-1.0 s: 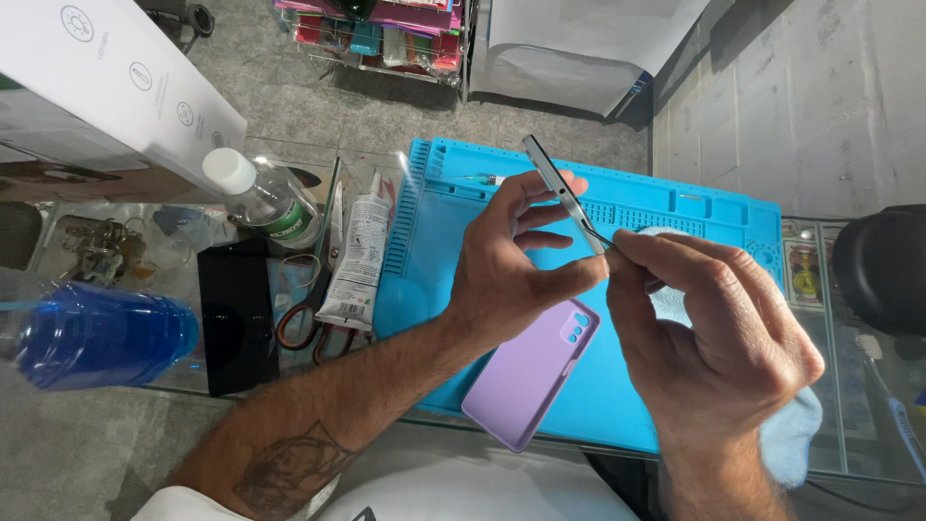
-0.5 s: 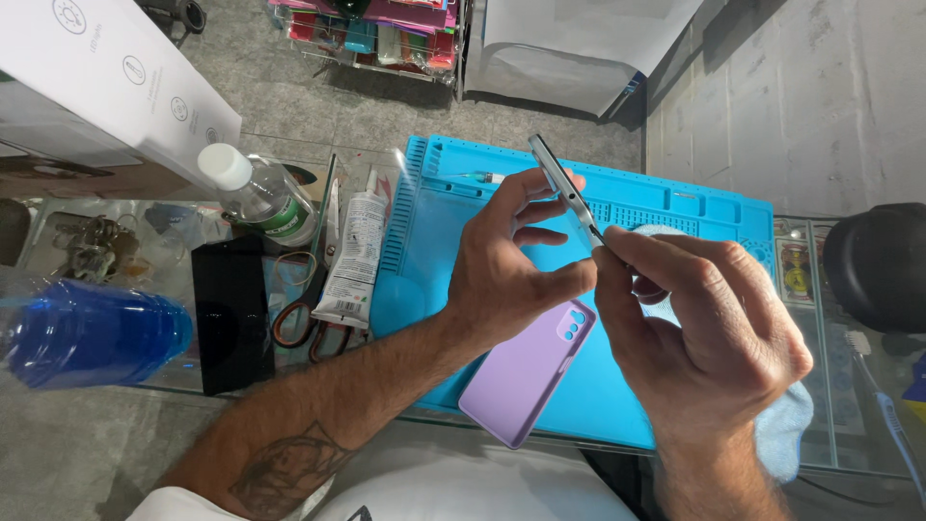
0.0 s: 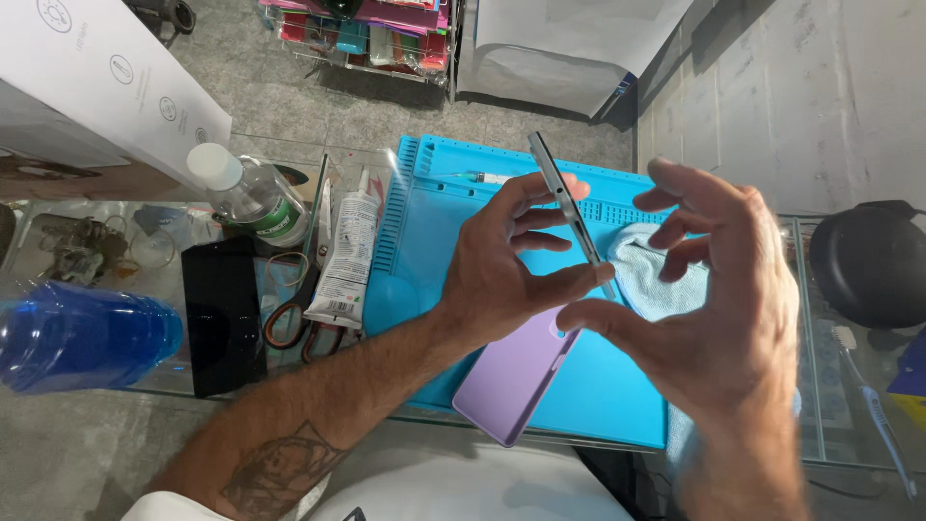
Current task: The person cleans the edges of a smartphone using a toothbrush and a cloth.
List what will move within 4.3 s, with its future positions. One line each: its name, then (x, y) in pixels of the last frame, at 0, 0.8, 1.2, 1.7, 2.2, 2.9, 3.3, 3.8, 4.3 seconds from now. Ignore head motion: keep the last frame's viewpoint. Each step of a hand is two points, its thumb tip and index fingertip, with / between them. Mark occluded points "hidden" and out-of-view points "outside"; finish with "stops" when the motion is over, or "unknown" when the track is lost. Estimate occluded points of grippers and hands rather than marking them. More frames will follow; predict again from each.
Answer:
black-screen smartphone: (566, 200) (602, 199) (596, 201) (598, 203) (595, 206) (603, 210) (610, 209) (622, 216) (621, 219)
silver SIM card tray: (608, 289) (562, 231) (548, 235) (546, 236) (542, 236) (535, 244) (535, 247) stops
left hand: (608, 284)/(578, 193) (559, 310)/(572, 126) (554, 272)/(563, 115) (549, 272)/(564, 117) (548, 265)/(562, 123) (554, 280)/(565, 119) (554, 279)/(562, 115) (556, 271)/(566, 125) (555, 270)/(565, 130)
right hand: (557, 320)/(654, 187) (605, 296)/(629, 204) (599, 299)/(630, 204) (597, 296)/(627, 205) (593, 297)/(622, 206) (597, 290)/(659, 202) (608, 280)/(666, 189) (624, 285)/(671, 194) (622, 287)/(668, 196)

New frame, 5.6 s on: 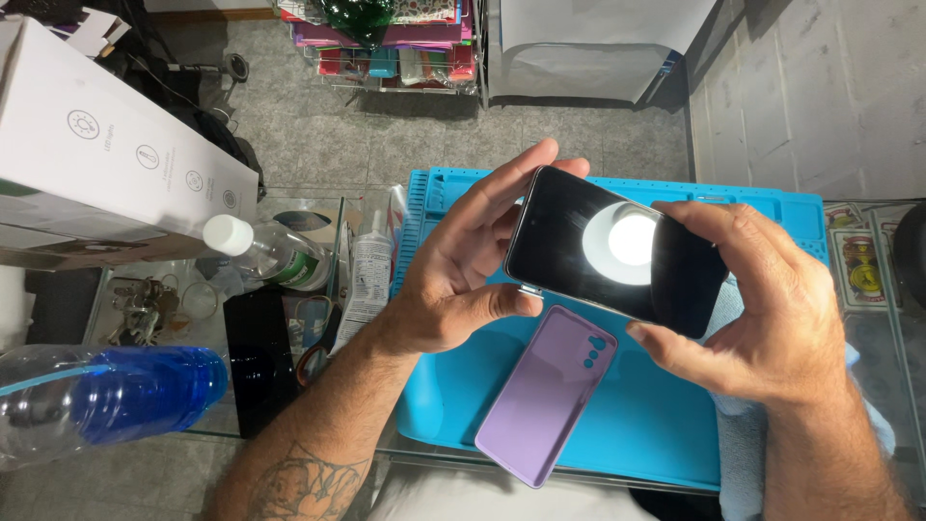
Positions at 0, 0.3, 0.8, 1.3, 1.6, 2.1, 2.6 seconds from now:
left hand: (541, 310)/(547, 158) (540, 310)/(548, 160) (543, 298)/(548, 161) (545, 292)/(543, 158) (549, 296)/(541, 163) (491, 267)/(538, 162) (528, 293)/(540, 163)
right hand: (635, 328)/(678, 227) (632, 327)/(677, 226) (625, 328)/(672, 225) (632, 332)/(667, 227) stops

